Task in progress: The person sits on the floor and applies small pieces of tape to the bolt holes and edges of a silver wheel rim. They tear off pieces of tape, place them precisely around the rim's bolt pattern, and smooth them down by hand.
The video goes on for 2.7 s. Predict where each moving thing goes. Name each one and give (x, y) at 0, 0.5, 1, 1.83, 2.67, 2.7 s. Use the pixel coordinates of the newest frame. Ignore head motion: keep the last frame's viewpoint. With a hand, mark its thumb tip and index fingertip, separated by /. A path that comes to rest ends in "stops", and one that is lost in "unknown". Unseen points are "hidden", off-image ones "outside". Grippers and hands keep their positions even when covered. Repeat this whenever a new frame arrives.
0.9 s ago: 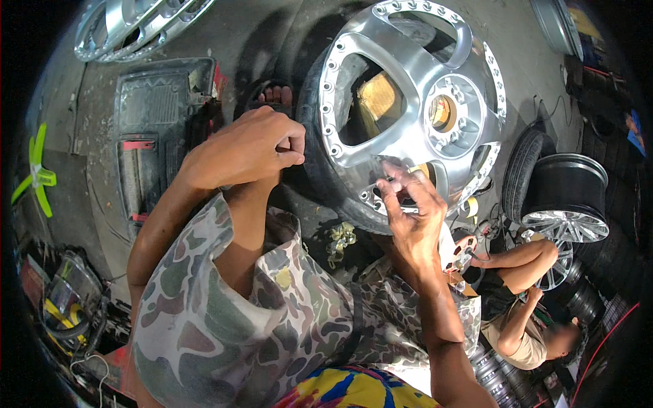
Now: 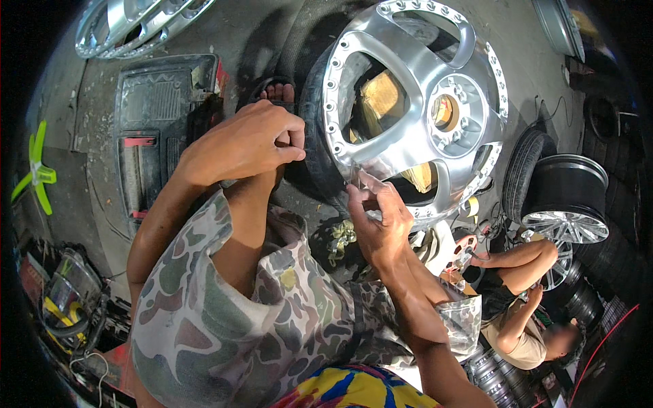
small grey piece of tape: (366, 181) (362, 175) (367, 173) (351, 173) (336, 169) (335, 169)
left hand: (299, 156)/(289, 149) (307, 165)/(301, 157) (319, 182)/(339, 165) (312, 203)/(334, 178) (305, 197)/(323, 174) (306, 196)/(321, 173)
right hand: (352, 192)/(360, 174) (357, 190)/(367, 167) (364, 188)/(374, 166) (353, 191)/(357, 166) (331, 187)/(343, 167) (331, 189)/(342, 168)

